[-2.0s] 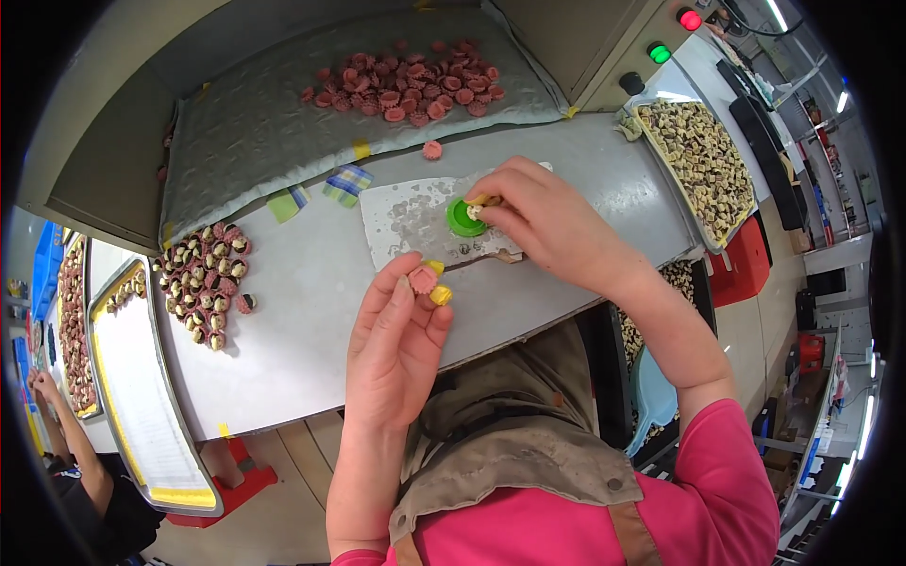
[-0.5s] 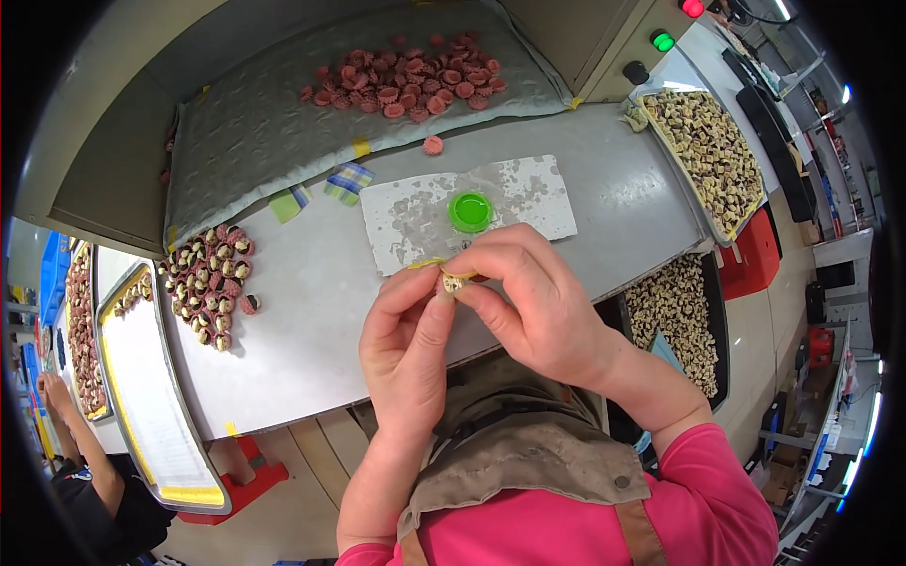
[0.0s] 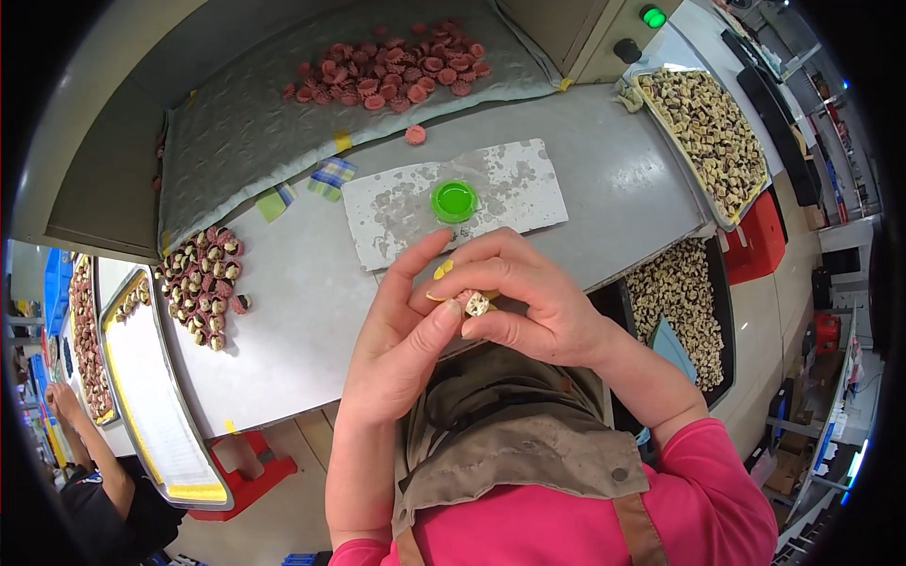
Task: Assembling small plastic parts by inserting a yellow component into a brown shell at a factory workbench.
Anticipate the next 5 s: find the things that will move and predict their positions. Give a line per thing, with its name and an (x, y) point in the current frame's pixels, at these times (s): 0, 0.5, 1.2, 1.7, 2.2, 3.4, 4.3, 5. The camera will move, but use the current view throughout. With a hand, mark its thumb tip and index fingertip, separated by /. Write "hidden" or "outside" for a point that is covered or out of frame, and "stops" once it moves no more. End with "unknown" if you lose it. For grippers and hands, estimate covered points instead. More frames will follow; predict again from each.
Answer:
pinkish-brown ridged shell: (466, 300) (490, 283) hidden hidden hidden hidden hidden hidden
pale yellow and brown insert: (478, 304) (501, 287) hidden hidden hidden hidden hidden hidden
pale yellow and brown insert: hidden hidden hidden hidden hidden (611, 196) (435, 212) (442, 203)
left hand: (453, 307)/(434, 236) (480, 289)/(465, 225) (88, 389)/(87, 371) (103, 350)/(98, 343) (104, 353)/(91, 343) (305, 224)/(308, 203) (355, 281)/(374, 253) (372, 295)/(376, 251)
right hand: (468, 341)/(441, 294) (491, 316)/(474, 278) (748, 168)/(754, 151) (750, 170)/(750, 154) (752, 162)/(751, 142) (627, 207)/(622, 188) (458, 216)/(449, 200) (472, 214)/(456, 197)

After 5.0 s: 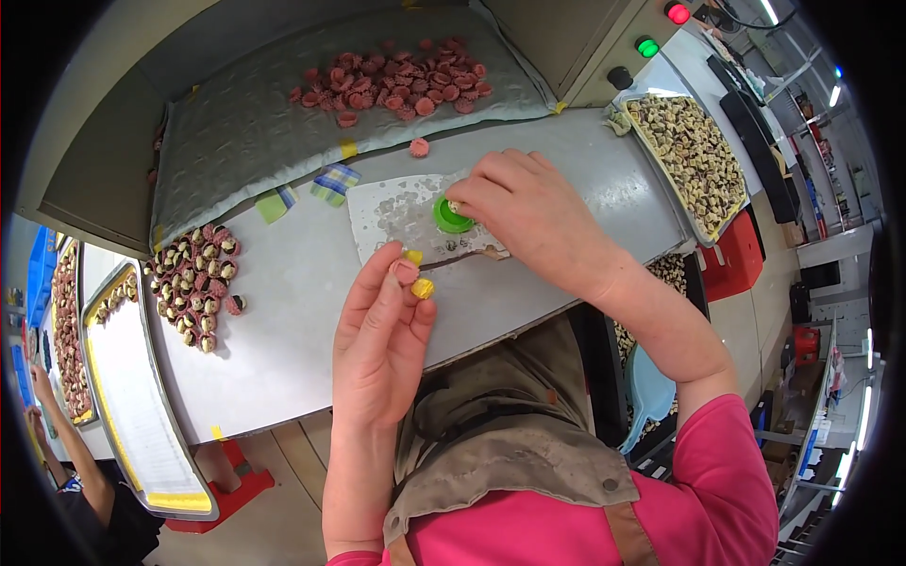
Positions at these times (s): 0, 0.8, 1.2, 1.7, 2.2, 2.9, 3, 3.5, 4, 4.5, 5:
pinkish-brown ridged shell: (403, 272) (406, 281) (402, 288) (401, 285) (439, 306) (486, 303) (479, 294) (493, 286) hidden hidden hidden
pale yellow and brown insert: (454, 205) (451, 223) (410, 288) (410, 282) (452, 306) (497, 309) (487, 302) (479, 284) (297, 346) hidden hidden
left hand: (388, 287)/(391, 245) (380, 290)/(404, 256) (376, 289)/(407, 259) (387, 293)/(401, 259) (416, 308)/(417, 255) (480, 297)/(464, 240) (481, 288)/(466, 239) (467, 272)/(465, 232) (273, 360)/(288, 321) (83, 359)/(79, 356) (82, 339)/(78, 330)
right hand: (482, 217)/(469, 200) (471, 232)/(452, 215) (436, 295)/(419, 270) (432, 293)/(423, 265) (455, 321)/(446, 273) (490, 332)/(474, 286) (488, 331)/(480, 281) (507, 303)/(490, 266) (498, 370)/(484, 301) (470, 398)/(451, 350) (449, 415)/(441, 364)

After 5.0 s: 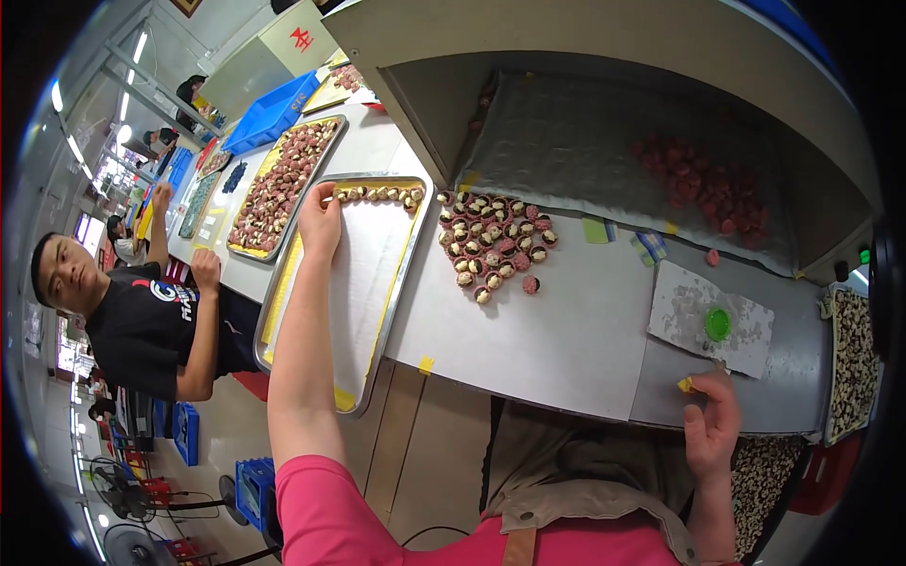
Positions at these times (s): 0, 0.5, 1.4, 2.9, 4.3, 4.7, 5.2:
translucent white squeeze bottle: hidden (867, 264) (861, 265) (745, 315) (849, 244) (840, 248) (840, 248)
left hand: (338, 197)/(337, 188) (362, 171)/(353, 147) (726, 253)/(731, 245) (691, 275)/(694, 268) (739, 248)/(736, 243) (742, 246)/(737, 242) (743, 254)/(738, 249)
right hand: (690, 412)/(698, 382) (849, 318)/(849, 308) (859, 257)/(859, 251) (755, 328)/(760, 305) (848, 248)/(858, 247) (862, 261)/(864, 267) (851, 295)/(851, 294)

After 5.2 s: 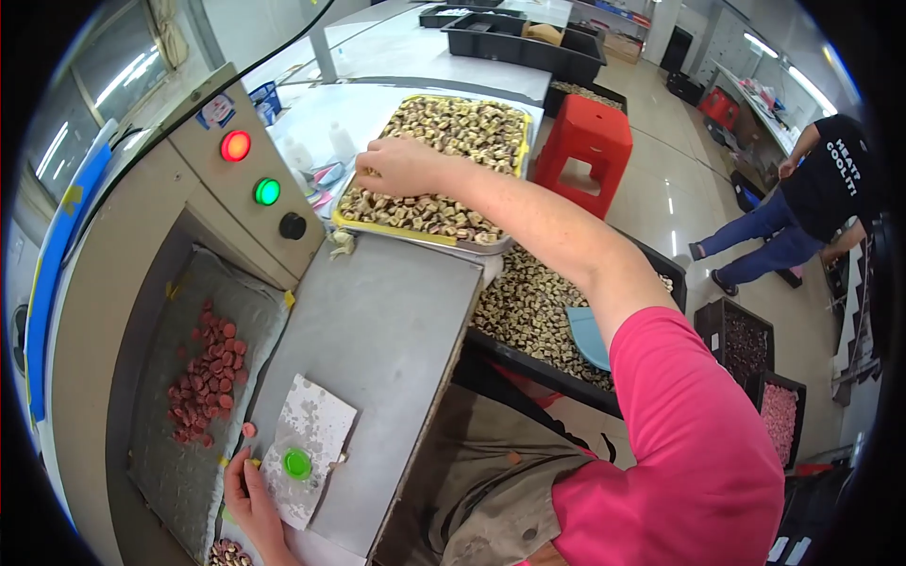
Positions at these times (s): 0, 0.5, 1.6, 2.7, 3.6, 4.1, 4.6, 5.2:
pinkish-brown ridged shell: hidden hidden (293, 556) (303, 561) (303, 562) outside (336, 561) (344, 556)
pale yellow and brown insert: hidden hidden (359, 456) (288, 517) outside (302, 565) (341, 561) (349, 554)
left hand: (247, 468)/(247, 454) (220, 511)/(216, 498) (295, 557)/(279, 540) outside/(293, 552) outside/(295, 550) outside/(295, 555) outside/(299, 532) (329, 561)/(308, 524)
right hand: (362, 185)/(367, 176) (388, 196)/(381, 186) (373, 458)/(354, 449) (297, 514)/(283, 513) outside/(290, 564) outside outside/(325, 558) outside/(332, 553)

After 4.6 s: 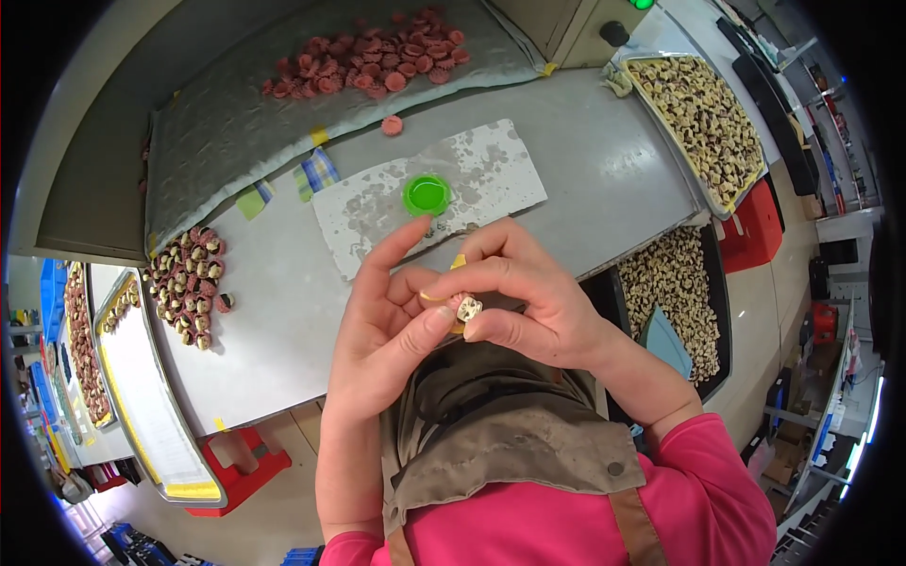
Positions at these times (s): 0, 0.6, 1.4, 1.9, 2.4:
pinkish-brown ridged shell: (459, 303) (477, 303) hidden hidden hidden
pale yellow and brown insert: (470, 308) (490, 306) hidden hidden hidden
left hand: (441, 307)/(419, 227) (454, 295)/(440, 228) (153, 413)/(144, 387) (100, 370)/(95, 367) (89, 362)/(76, 354)
right hand: (472, 342)/(441, 288) (485, 342)/(467, 286) (719, 131)/(723, 102) (735, 134)/(742, 116) (663, 110)/(666, 85)

